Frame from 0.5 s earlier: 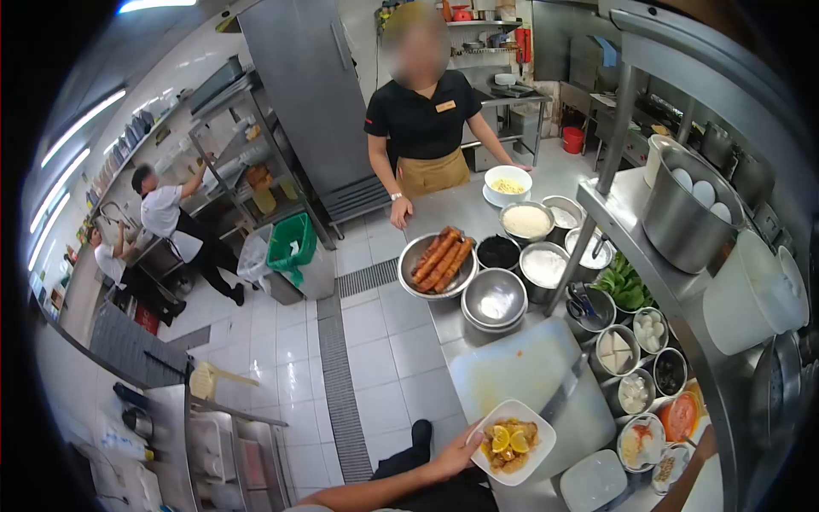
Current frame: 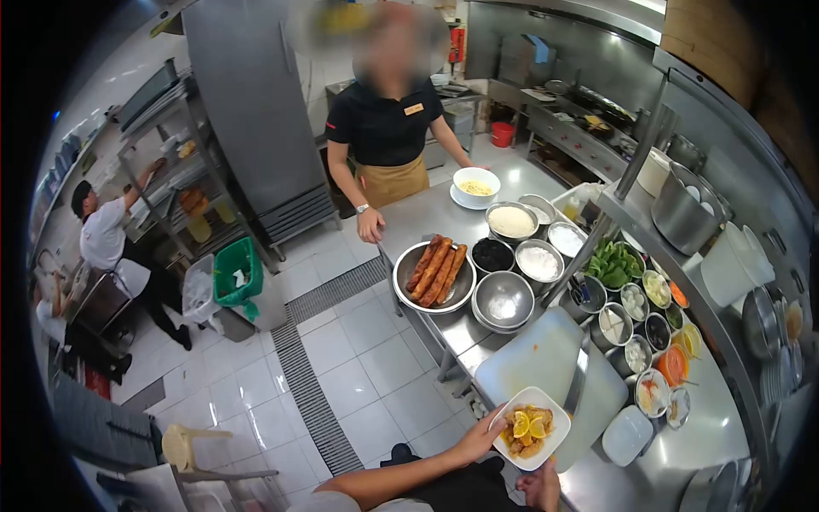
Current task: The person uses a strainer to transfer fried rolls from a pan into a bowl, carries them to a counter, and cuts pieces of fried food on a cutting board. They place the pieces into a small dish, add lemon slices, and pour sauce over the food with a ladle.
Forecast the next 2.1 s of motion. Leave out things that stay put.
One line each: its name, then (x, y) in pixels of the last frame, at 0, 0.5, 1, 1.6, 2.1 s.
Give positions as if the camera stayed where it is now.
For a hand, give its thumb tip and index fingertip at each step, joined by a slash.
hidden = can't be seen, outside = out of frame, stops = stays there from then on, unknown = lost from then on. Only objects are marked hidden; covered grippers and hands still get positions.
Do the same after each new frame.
small white square dish of fried food with lemon slices: (530, 429) (490, 429) (487, 404) outside outside
left hand: (503, 417)/(507, 404) (452, 406)/(459, 393) (311, 398)/(307, 400) (371, 334)/(380, 332) (375, 426)/(383, 429)
right hand: (555, 457)/(537, 453) (492, 455)/(482, 452) (485, 430)/(477, 426) outside outside

